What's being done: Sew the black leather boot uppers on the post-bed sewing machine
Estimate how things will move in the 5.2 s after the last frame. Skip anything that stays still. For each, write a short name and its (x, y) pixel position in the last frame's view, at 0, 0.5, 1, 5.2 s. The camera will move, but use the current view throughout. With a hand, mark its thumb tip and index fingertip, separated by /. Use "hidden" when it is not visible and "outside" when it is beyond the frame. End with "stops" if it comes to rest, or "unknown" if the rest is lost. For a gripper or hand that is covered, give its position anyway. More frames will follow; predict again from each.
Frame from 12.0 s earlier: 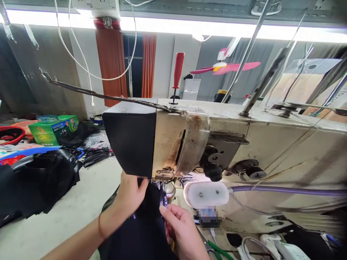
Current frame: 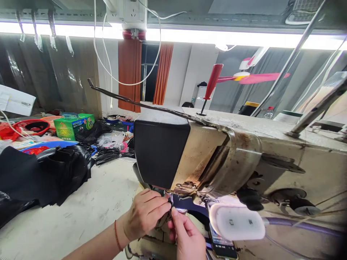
black leather boot upper: (155, 196) (148, 188) (146, 189) (140, 196)
left hand: (166, 211)/(172, 207) (166, 202)/(171, 203) (169, 203)/(169, 208) (162, 224)/(170, 218)

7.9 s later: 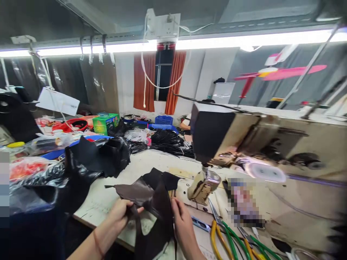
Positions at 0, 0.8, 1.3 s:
black leather boot upper: (151, 206) (154, 205) (146, 217)
left hand: (133, 205)/(133, 194) (132, 216)/(142, 199) outside/(151, 217)
right hand: (170, 201)/(166, 201) (171, 203)/(173, 197) (182, 222)/(173, 204)

